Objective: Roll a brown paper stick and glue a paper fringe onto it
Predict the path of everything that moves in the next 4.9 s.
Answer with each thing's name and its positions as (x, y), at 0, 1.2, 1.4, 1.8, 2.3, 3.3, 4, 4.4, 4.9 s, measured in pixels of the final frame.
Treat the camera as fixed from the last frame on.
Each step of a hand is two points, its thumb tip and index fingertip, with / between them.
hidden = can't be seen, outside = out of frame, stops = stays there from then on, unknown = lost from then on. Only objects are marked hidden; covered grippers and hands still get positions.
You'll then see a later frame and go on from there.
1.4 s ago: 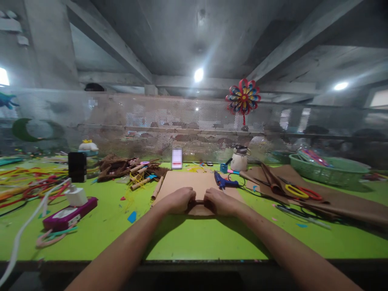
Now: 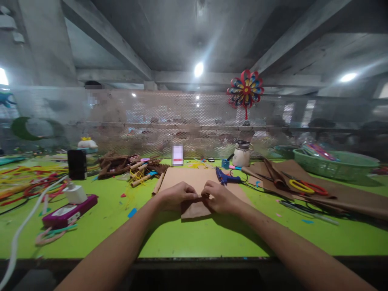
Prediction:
small brown paper sheet: (196, 208) (202, 208) (203, 208) (202, 205) (205, 201) (200, 201) (202, 206) stops
left hand: (201, 197)/(196, 204) (204, 198)/(201, 202) (205, 197)/(201, 201) (201, 195)/(194, 201) (198, 193)/(192, 199) (196, 175)/(197, 179) (197, 194)/(199, 196) (197, 199)/(196, 200) (200, 199)/(199, 200)
right hand: (206, 199)/(204, 198) (208, 199)/(205, 201) (209, 198)/(206, 200) (208, 196)/(212, 199) (212, 186)/(220, 194) (205, 194)/(207, 200) (204, 197)/(202, 198) stops

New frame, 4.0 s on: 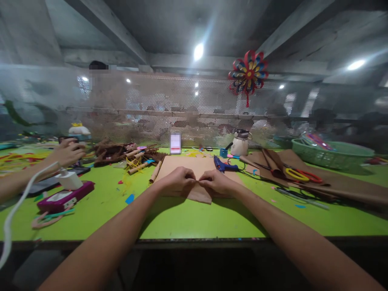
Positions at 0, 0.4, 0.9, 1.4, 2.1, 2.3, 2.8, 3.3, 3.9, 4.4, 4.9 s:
small brown paper sheet: (198, 192) (197, 192) (198, 192) (199, 192) (199, 192) (198, 191) (199, 191) (199, 190) (198, 192) (194, 193) (189, 191)
left hand: (194, 182)/(196, 183) (194, 186)/(192, 187) (197, 186)/(196, 187) (195, 188)/(194, 187) (181, 189)/(192, 188) (184, 189)/(190, 189) (198, 186)/(192, 187) (183, 192)/(190, 189) (183, 190)/(187, 189) (195, 185)/(190, 189) (198, 183)/(194, 190)
right hand: (201, 184)/(199, 186) (200, 186)/(200, 186) (201, 186)/(200, 188) (207, 187)/(206, 188) (213, 187)/(207, 189) (211, 187)/(206, 189) (202, 187)/(205, 186) (212, 187)/(205, 187) (206, 186)/(201, 179) (203, 186)/(204, 190) (200, 185)/(200, 189)

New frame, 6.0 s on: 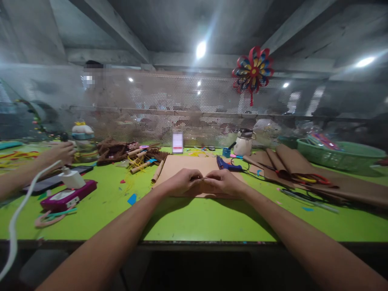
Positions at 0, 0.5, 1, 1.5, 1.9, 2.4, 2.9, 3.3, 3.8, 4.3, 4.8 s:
small brown paper sheet: (203, 187) (205, 186) (203, 186) (204, 185) (204, 185) (209, 176) (205, 182) (203, 189) stops
left hand: (202, 182)/(204, 183) (201, 181)/(202, 185) (202, 181)/(197, 186) (198, 180)/(192, 186) (198, 180)/(190, 186) (199, 177)/(195, 185) (203, 186)/(204, 188) (201, 180)/(203, 180) (203, 185)/(202, 187) (203, 186)/(201, 188) (198, 188)/(198, 190)
right hand: (207, 181)/(204, 183) (208, 181)/(208, 184) (208, 182)/(207, 185) (210, 179)/(210, 183) (212, 178)/(219, 182) (217, 172)/(209, 168) (212, 185)/(209, 183) (208, 184)/(207, 186) (204, 186)/(206, 187) (208, 187)/(207, 188) (211, 192)/(208, 190)

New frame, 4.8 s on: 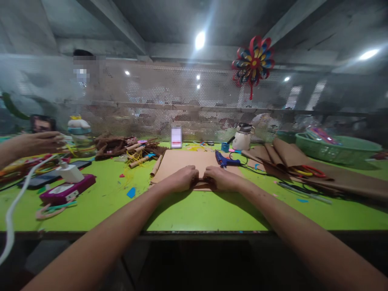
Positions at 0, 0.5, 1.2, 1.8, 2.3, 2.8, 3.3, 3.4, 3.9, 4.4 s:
small brown paper sheet: (201, 184) (201, 184) (198, 184) (193, 182) (199, 179) (200, 180) (202, 181) (202, 180) (201, 176) (205, 168)
left hand: (196, 181)/(196, 183) (191, 183)/(196, 183) (189, 179)/(197, 178) (197, 174)/(192, 183) (199, 174)/(202, 175) (200, 184)/(198, 181) (196, 179)/(194, 183) (196, 178)/(193, 183) (195, 173)/(187, 177) (196, 171)/(193, 178)
right hand: (209, 185)/(206, 183) (211, 187)/(205, 182) (209, 182)/(206, 182) (201, 179)/(199, 179) (204, 174)/(207, 181) (204, 180)/(203, 182) (207, 179)/(207, 182) (208, 178)/(210, 181) (209, 174)/(211, 179) (221, 153)/(214, 158)

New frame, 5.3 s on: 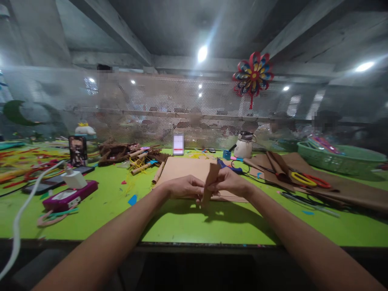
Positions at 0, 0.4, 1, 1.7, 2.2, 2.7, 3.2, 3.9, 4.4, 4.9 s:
small brown paper sheet: (210, 183) (202, 188) (200, 193) (202, 191) (202, 190) (201, 190) (202, 190) (203, 190) (197, 188) (198, 186)
left hand: (206, 193)/(210, 196) (205, 180)/(207, 178) (199, 189)/(198, 193) (202, 186)/(200, 189) (203, 187)/(199, 188) (202, 186)/(198, 189) (191, 190)/(196, 192) (194, 192)/(196, 192) (197, 181)/(194, 189) (201, 183)/(197, 190)
right hand: (210, 192)/(207, 190) (206, 193)/(207, 194) (204, 190)/(203, 191) (203, 187)/(204, 188) (205, 187)/(202, 189) (206, 188)/(204, 189) (213, 190)/(210, 190) (213, 192)/(211, 192) (208, 190)/(208, 188) (206, 185)/(203, 183)

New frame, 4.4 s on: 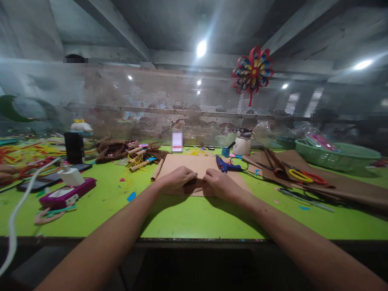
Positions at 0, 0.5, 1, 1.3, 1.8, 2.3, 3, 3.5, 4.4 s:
small brown paper sheet: (196, 185) (197, 183) (202, 180) (202, 179) (202, 181) (202, 180) (207, 189) (201, 181) (201, 188)
left hand: (196, 178)/(193, 186) (200, 180)/(196, 187) (204, 180)/(202, 180) (205, 179)/(203, 180) (201, 183)/(199, 183) (198, 182)/(192, 184) (205, 191)/(201, 196) (199, 166)/(203, 170) (200, 187)/(200, 189)
right hand: (207, 187)/(207, 185) (205, 182)/(202, 180) (205, 178)/(204, 180) (206, 178)/(205, 178) (208, 179)/(206, 181) (209, 179)/(212, 181) (217, 192)/(206, 188) (208, 186)/(208, 185) (203, 188)/(203, 189)

